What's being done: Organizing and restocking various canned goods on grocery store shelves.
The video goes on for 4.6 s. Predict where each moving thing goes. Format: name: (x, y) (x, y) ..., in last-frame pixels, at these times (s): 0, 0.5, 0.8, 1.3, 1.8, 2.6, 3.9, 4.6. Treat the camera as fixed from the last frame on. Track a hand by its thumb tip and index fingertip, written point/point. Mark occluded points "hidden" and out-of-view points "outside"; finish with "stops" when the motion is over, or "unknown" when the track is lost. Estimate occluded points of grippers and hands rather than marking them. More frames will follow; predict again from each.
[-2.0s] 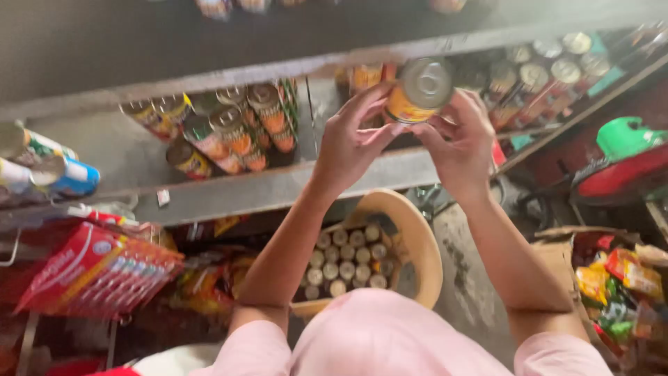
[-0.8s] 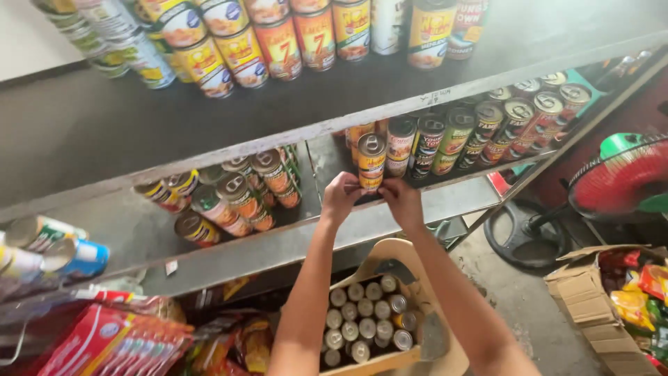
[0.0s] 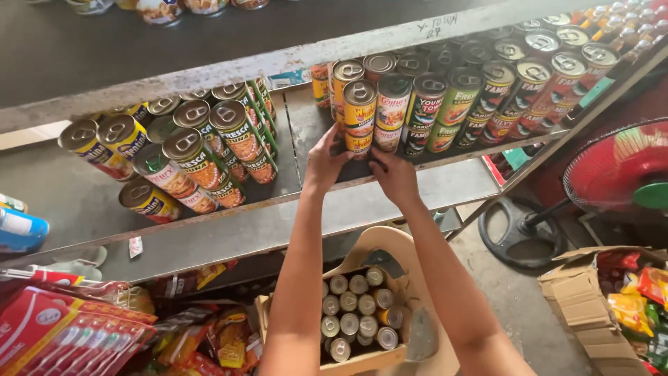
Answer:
orange 555 can: hidden hidden hidden hidden outside (363, 141) hidden (312, 160)
yellow Wow Ulam can: outside outside outside outside outside outside outside (333, 119)
left hand: (352, 155)/(336, 123) (348, 154)/(341, 123) (344, 149)/(346, 132) outside outside (354, 163)/(347, 131) outside (329, 134)/(315, 104)
right hand: (371, 165)/(373, 148) (372, 168)/(375, 150) (372, 175)/(371, 164) (544, 63)/(529, 46) outside (367, 158)/(371, 130) outside (341, 131)/(342, 106)

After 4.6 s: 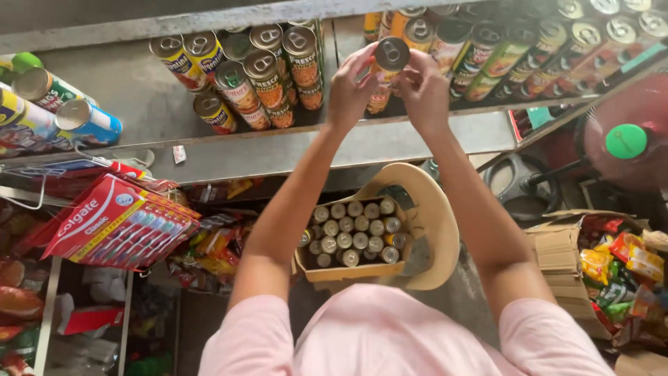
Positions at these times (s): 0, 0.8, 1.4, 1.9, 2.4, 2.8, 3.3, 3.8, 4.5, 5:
orange 555 can: (378, 100) (378, 100) (353, 77) (353, 29) hidden hidden hidden hidden hidden hidden
yellow Wow Ulam can: (389, 61) (370, 65) (357, 57) (355, 24) hidden hidden hidden hidden hidden hidden
left hand: (384, 75)/(376, 44) (364, 92)/(348, 66) (354, 85)/(341, 78) (353, 38)/(340, 25) (352, 43)/(345, 27) (350, 43)/(346, 32) (357, 53)/(346, 43) (471, 51)/outside outside outside
right hand: (398, 74)/(403, 50) (394, 113)/(391, 94) (360, 91)/(359, 76) (363, 40)/(367, 24) (361, 39)/(362, 29) (358, 39)/(361, 28) (360, 51)/(361, 41) (480, 47)/(469, 24) outside outside

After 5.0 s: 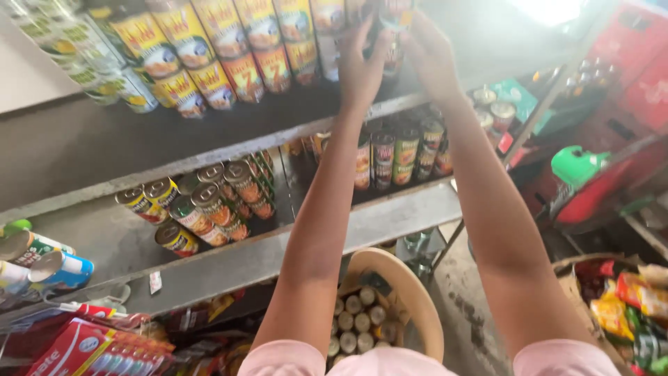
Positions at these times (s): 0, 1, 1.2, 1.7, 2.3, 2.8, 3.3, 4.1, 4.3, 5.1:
dark Young's Town sardines can: (396, 15) (389, 11) (392, 17) (396, 13) (322, 191) (300, 208) (294, 203) hidden hidden hidden
dark Young's Town sardines can: (391, 57) (391, 57) (391, 57) (391, 57) (391, 57) (391, 57) (391, 57) (384, 43) (378, 41) (327, 161)
left hand: (387, 36)/(371, 14) (382, 49)/(365, 23) (383, 45)/(366, 10) (397, 47)/(372, 21) (324, 214)/(306, 190) (301, 226)/(291, 207) (302, 205)/(289, 192) (385, 62)/(368, 48) (382, 63)/(361, 51) (320, 184)/(303, 159)
right hand: (404, 36)/(401, 10) (402, 43)/(403, 14) (405, 41)/(396, 30) (411, 30)/(401, 16) (330, 209)/(326, 186) (315, 220)/(310, 201) (319, 210)/(314, 191) (392, 57)/(397, 30) (390, 60)/(392, 28) (333, 183)/(338, 151)

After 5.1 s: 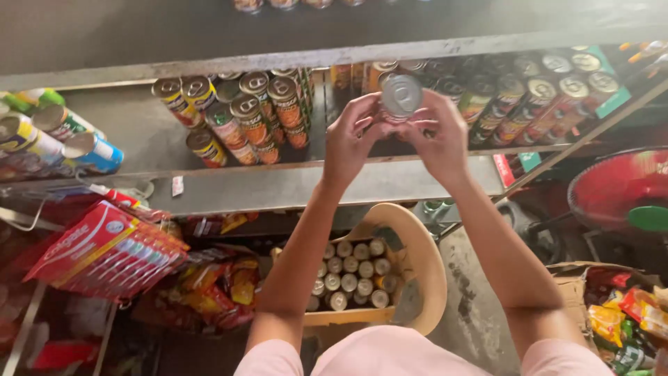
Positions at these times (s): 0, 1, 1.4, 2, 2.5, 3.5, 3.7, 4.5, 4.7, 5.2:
dark Young's Town sardines can: hidden (336, 138) (333, 124) (321, 104) (323, 85) hidden hidden hidden hidden hidden
dark Young's Town sardines can: (400, 99) (338, 110) (333, 97) (321, 90) (324, 63) hidden hidden hidden hidden hidden
left hand: (387, 122)/(376, 91) (332, 152)/(325, 147) (331, 136)/(326, 134) (326, 110)/(321, 104) (329, 104)/(319, 89) (345, 122)/(340, 107) (354, 131)/(348, 116) (357, 134)/(352, 87) (293, 52)/(295, 19) outside
right hand: (399, 125)/(416, 91) (344, 150)/(346, 137) (339, 135)/(344, 128) (327, 104)/(328, 101) (334, 95)/(336, 86) (343, 119)/(340, 114) (351, 126)/(347, 120) (362, 121)/(355, 99) (329, 59)/(317, 31) outside

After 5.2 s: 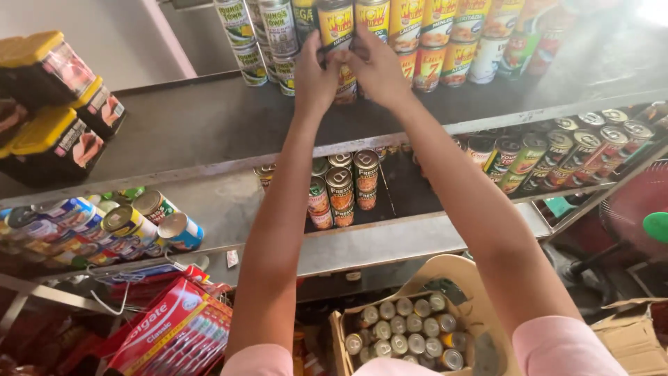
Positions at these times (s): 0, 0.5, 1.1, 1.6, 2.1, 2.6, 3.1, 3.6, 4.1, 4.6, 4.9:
yellow Wow Ulam menudo can: (336, 27) (399, 74) (419, 195) (415, 198) (409, 203) (409, 203) (409, 203) (409, 203) (406, 190) (409, 173) hidden
yellow Wow Ulam caldereta can: (344, 82) (344, 82) (344, 82) (344, 82) (333, 85) (405, 96) (415, 174) (398, 175) (397, 168) (397, 163) hidden
left hand: (337, 50)/(316, 26) (393, 94)/(377, 58) (417, 205)/(408, 188) (413, 179)/(422, 165) (325, 90)/(306, 62) (395, 106)/(380, 78) (410, 182)/(401, 162) (398, 190)/(391, 173) (395, 208)/(385, 195) (400, 184)/(390, 175) (407, 165)/(398, 160)
right hand: (347, 53)/(345, 27) (418, 92)/(425, 78) (423, 206)/(426, 195) (429, 161)/(426, 154) (345, 90)/(340, 59) (409, 108)/(434, 58) (422, 185)/(427, 158) (401, 191)/(405, 167) (403, 202)/(409, 192) (406, 188)/(408, 177) (411, 180)/(413, 167)

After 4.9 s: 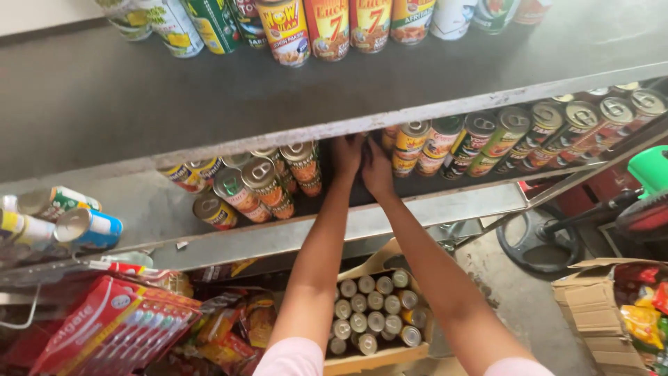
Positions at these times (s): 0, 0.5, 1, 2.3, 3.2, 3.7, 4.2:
right hand: (365, 150)/(369, 134) (361, 147)/(365, 122) (357, 142)/(363, 122) (364, 144)/(369, 122) stops

